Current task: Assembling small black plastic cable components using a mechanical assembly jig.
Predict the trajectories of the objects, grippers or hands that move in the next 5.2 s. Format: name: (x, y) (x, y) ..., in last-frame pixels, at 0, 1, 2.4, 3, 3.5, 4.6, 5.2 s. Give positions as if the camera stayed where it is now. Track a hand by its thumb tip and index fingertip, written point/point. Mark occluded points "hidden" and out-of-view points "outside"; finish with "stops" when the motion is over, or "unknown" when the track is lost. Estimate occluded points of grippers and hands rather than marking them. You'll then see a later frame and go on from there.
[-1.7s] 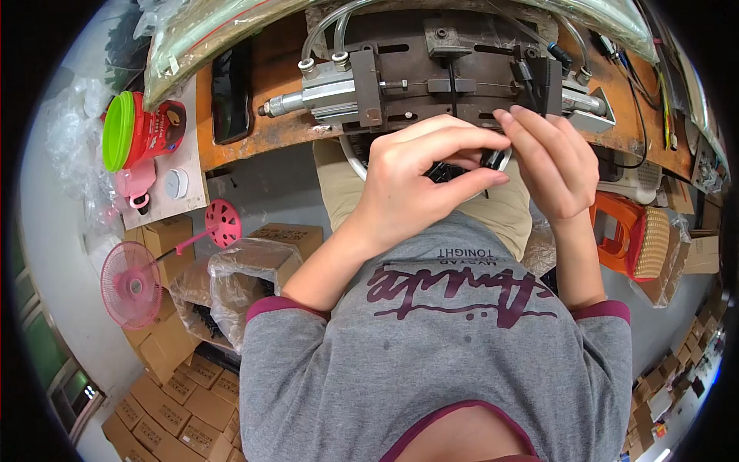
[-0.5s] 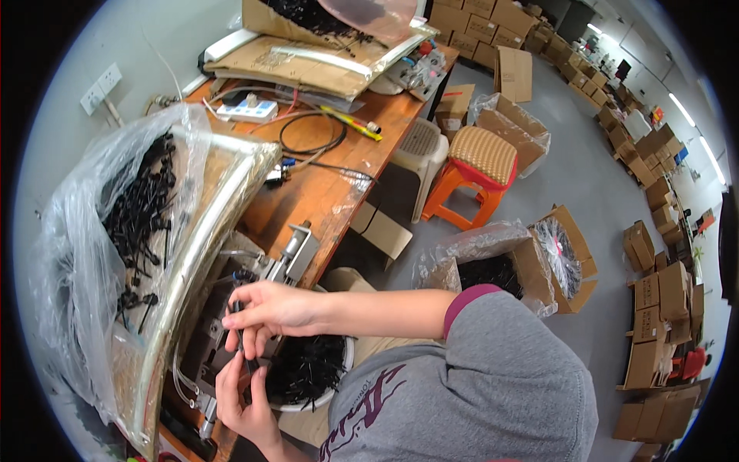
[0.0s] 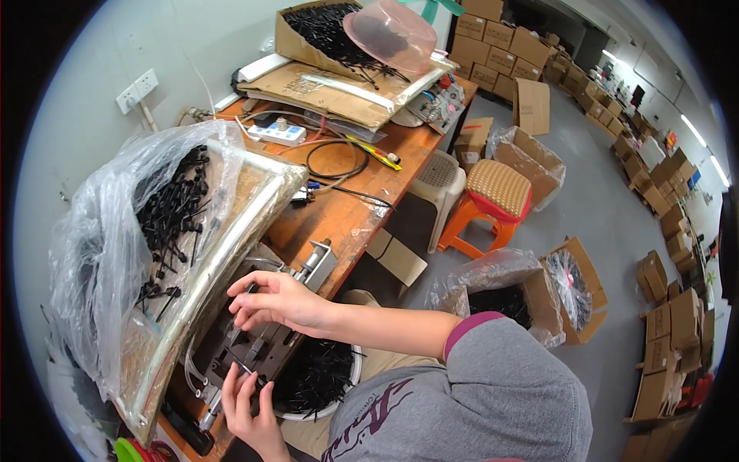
black plastic stem with cap: (242, 367) (255, 339) hidden hidden hidden hidden hidden
small bunch of black plastic stems: (252, 290) (265, 326) (236, 330) (227, 362) (232, 381) (252, 336) hidden
black plastic stem with cap: hidden hidden hidden hidden hidden (324, 359) (303, 361)
left hand: (264, 386)/(252, 376) (294, 366)/(281, 357) (234, 339)/(227, 321) (239, 365)/(216, 355) (245, 386)/(227, 375) (292, 366)/(280, 357) (327, 392)/(311, 376)
right hand: (243, 293)/(231, 294) (285, 342)/(271, 330) (252, 337)/(238, 316) (291, 351)/(286, 348) (304, 362)/(297, 360) (327, 356)/(327, 351) (288, 325)/(285, 336)

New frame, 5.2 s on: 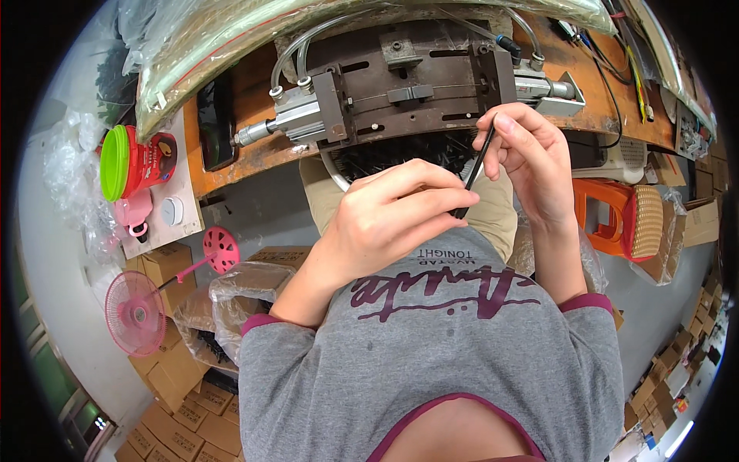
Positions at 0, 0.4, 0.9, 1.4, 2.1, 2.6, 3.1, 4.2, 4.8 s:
black plastic stem with cap: (476, 169) (477, 166) (477, 164) (476, 166) (465, 154) (412, 83) (409, 84) hidden hidden
few black plastic stems: hidden hidden hidden hidden hidden hidden outside (458, 13) (482, 62)
left hand: (458, 224)/(471, 196) (458, 229)/(468, 201) (456, 226)/(464, 196) (454, 226)/(463, 200) (449, 215)/(452, 185) (423, 151)/(421, 133) (424, 146)/(420, 129) (430, 129)/(400, 66) (417, 160)/(415, 138)
right hand: (503, 116)/(481, 120) (514, 107)/(490, 111) (511, 108)/(486, 113) (508, 115)/(488, 116) (477, 134)/(460, 134) (490, 122)/(481, 112) outside outside/(441, 19) (486, 79)/(485, 59)

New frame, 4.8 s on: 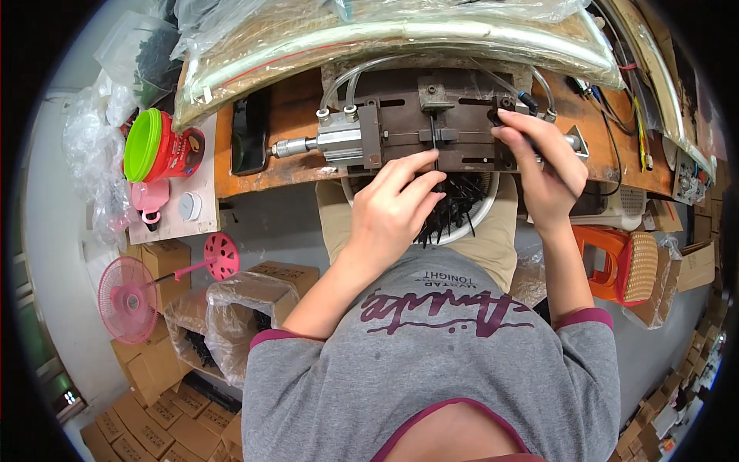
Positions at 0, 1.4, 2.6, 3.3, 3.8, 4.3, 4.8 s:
few black plastic stems: (506, 115) (531, 158) hidden hidden hidden hidden hidden
left hand: (437, 195)/(439, 175) (441, 183)/(443, 166) (427, 213)/(436, 195) (438, 191)/(441, 176) (438, 183)/(439, 168) (437, 182)/(440, 168) (439, 225)/(442, 209)
right hand: (507, 131)/(509, 113) (545, 130)/(526, 172) outside (480, 2)/outside outside outside outside

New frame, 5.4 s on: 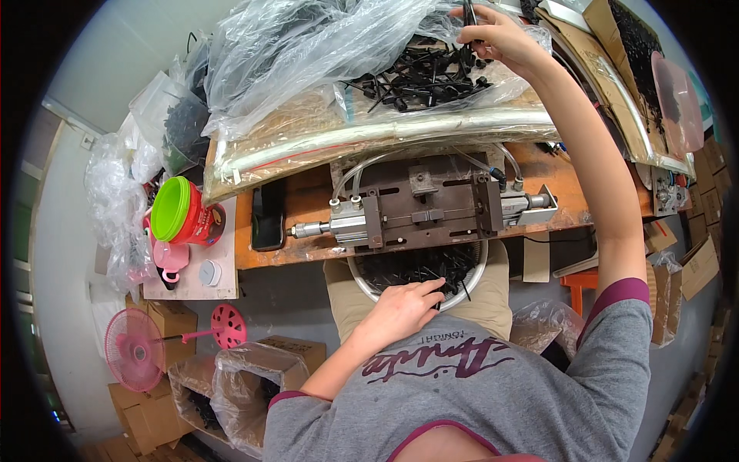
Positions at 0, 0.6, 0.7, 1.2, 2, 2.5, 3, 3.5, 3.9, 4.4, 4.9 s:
bunch of black plastic stems: (470, 25) (471, 34) (477, 28) (483, 26) (493, 152) (518, 176) (493, 199) (504, 210) (494, 210) (477, 218) (471, 209)
black plastic stem with cap: hidden hidden hidden hidden hidden (427, 219) (426, 210) (428, 204) (428, 204) (429, 215) hidden
left hand: (436, 312)/(439, 299) (468, 288)/(467, 250) (464, 277)/(463, 240) (444, 230)/(450, 208) (465, 222)/(473, 202) (421, 247)/(427, 230) (424, 256)/(427, 243) (431, 255)/(433, 241) (433, 254)/(433, 241) (455, 275)/(466, 250) (448, 277)/(456, 258)
right hand: (458, 32)/(463, 30) (462, 28)/(466, 35) (469, 19)/(471, 22) (475, 12)/(471, 14) (479, 163)/(470, 160) (521, 154)/(511, 151) (511, 176)/(501, 168) (525, 194)/(513, 180) (516, 192)/(507, 180) (496, 192)/(481, 189) (484, 188)/(469, 177)

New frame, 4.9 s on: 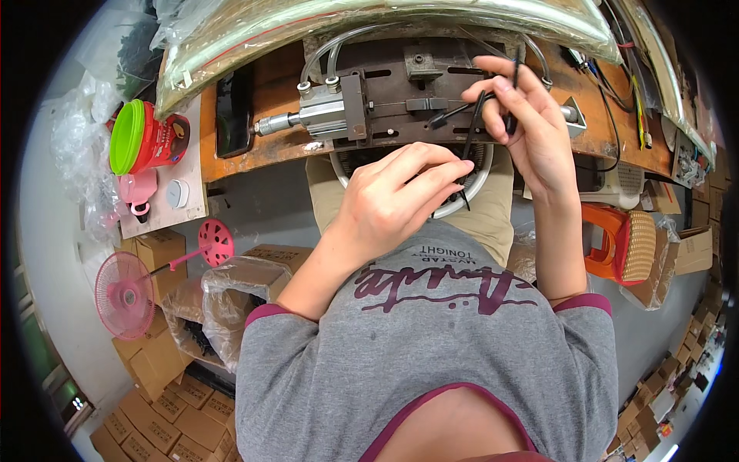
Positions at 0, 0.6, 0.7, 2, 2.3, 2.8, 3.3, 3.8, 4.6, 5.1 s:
bunch of black plastic stems: (485, 102) (500, 111) (501, 112) (470, 98) (425, 99) (422, 95) (419, 93) hidden hidden hidden
black plastic stem with cap: (469, 144) (427, 94) (427, 94) hidden hidden hidden hidden hidden hidden hidden
left hand: (450, 184)/(462, 161) (431, 151)/(432, 135) (430, 154)/(431, 135) (452, 156)/(457, 118) (420, 154)/(419, 132) (424, 156)/(427, 138) (417, 153)/(417, 139) (426, 204)/(429, 185) (462, 118)/(468, 73) (469, 83)/(490, 51)
right hand: (504, 78)/(484, 63) (524, 90)/(504, 74) (524, 90)/(502, 75) (468, 92)/(457, 92) outside outside outside outside unknown

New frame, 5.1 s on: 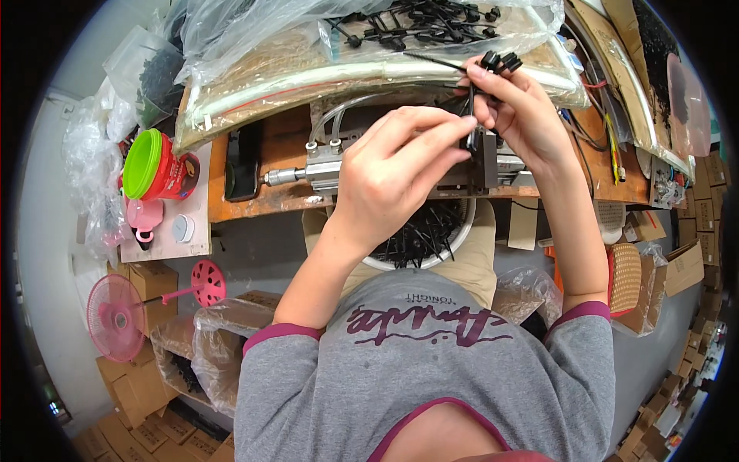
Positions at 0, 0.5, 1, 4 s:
handful of black plastic stems: (485, 72) (511, 125) (510, 166) hidden
black plastic stem with cap: (472, 125) (415, 166) (415, 154) hidden
left hand: (448, 149)/(464, 123) (414, 218)/(421, 199) (414, 208)/(418, 193) (436, 255)/(435, 255)
right hand: (479, 69)/(466, 69) (503, 121)/(496, 108) (491, 165)/(504, 144) (488, 90)/(484, 72)

